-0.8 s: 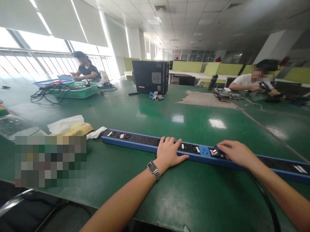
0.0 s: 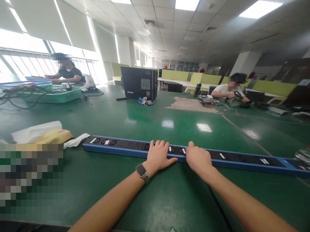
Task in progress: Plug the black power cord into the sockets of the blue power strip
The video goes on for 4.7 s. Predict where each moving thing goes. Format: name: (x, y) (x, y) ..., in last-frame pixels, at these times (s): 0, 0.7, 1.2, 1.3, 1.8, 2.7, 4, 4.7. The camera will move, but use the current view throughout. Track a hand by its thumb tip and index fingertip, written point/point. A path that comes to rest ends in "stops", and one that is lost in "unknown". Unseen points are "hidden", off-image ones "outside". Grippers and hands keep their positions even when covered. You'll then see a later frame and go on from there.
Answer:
black power cord: (216, 201) (211, 194) (209, 186) (208, 188) outside outside (257, 195) hidden
left hand: (180, 160)/(172, 146) (187, 162)/(178, 148) stops
right hand: (190, 147)/(192, 148) (190, 145)/(197, 148) (189, 150)/(189, 160) (189, 148)/(187, 157) (267, 160)/(273, 181) (287, 149)/(287, 159) (214, 148)/(217, 151) unknown

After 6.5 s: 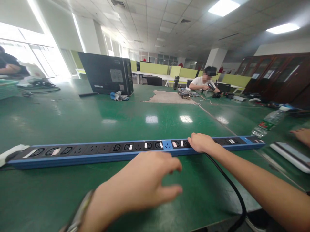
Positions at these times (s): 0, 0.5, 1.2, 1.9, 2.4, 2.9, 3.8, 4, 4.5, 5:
black power cord: (227, 178) (226, 178) (268, 148) (267, 182) (268, 182) (263, 186) (236, 174) (233, 176) (232, 185) (203, 174)
right hand: (189, 138)/(193, 141) (188, 139)/(194, 141) (218, 95)/(227, 104) (219, 135)/(224, 139) (220, 135)/(226, 140) (219, 137)/(225, 141) (187, 137)/(194, 140) (190, 137)/(196, 141) (189, 140)/(195, 142) (165, 133)/(175, 142)

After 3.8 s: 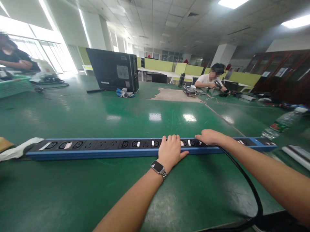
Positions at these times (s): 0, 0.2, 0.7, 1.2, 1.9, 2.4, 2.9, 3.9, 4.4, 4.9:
black power cord: (246, 176) (243, 178) (242, 187) (213, 175) (196, 183) (193, 180) (177, 180) (136, 193) (143, 189) (151, 190)
left hand: (189, 153)/(180, 138) (188, 153)/(180, 138) (172, 155)/(163, 140) (172, 155)/(163, 142) (173, 155)/(164, 141) (176, 150)/(173, 134) (172, 129)/(169, 123) (148, 144)/(149, 138) (148, 143)/(148, 138) (150, 147)/(152, 140)
right hand: (194, 136)/(201, 139) (197, 136)/(203, 141) (196, 139)/(202, 142) (172, 132)/(183, 140) (169, 140)/(176, 139) (191, 135)/(191, 138) stops

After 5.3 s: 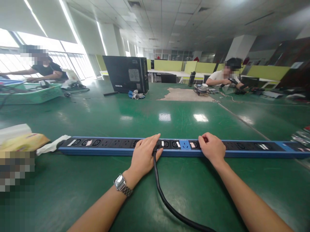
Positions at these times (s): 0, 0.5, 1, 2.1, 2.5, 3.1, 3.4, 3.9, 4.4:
black power cord: (159, 189) (159, 188) (196, 181) (205, 183) (204, 185) (199, 178) (197, 177) (198, 177) (201, 180)
left hand: (161, 148)/(160, 135) (157, 146)/(158, 138) (189, 143)/(187, 137) (190, 155)/(189, 139) (189, 160)/(189, 145) stops
right hand: (201, 136)/(202, 140) (201, 136)/(202, 140) (201, 136)/(202, 140) (192, 140)/(192, 141) (193, 143)/(193, 144) (193, 144)/(192, 145) (194, 143)/(193, 145) (194, 143)/(193, 145) (201, 141)/(202, 144)

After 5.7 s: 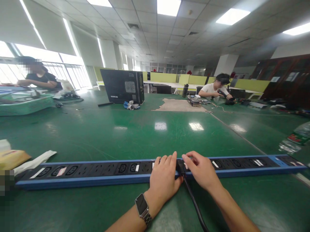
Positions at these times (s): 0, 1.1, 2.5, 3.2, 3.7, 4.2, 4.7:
black power cord: (192, 196) (229, 193) (239, 196) (242, 202) (255, 198) outside (307, 201)
left hand: (181, 175)/(177, 155) (186, 177)/(178, 161) stops
right hand: (184, 156)/(184, 160) (200, 156)/(196, 152) (211, 164)/(209, 162) (207, 162)/(207, 160) (216, 147)/(215, 146) (241, 155)/(250, 160) (238, 153)/(248, 158)

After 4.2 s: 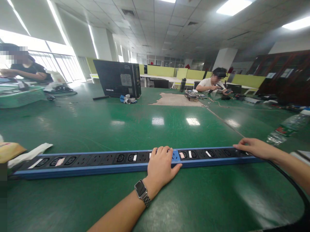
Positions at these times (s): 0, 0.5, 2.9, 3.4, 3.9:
black power cord: (291, 181) (284, 182) hidden (278, 197) hidden

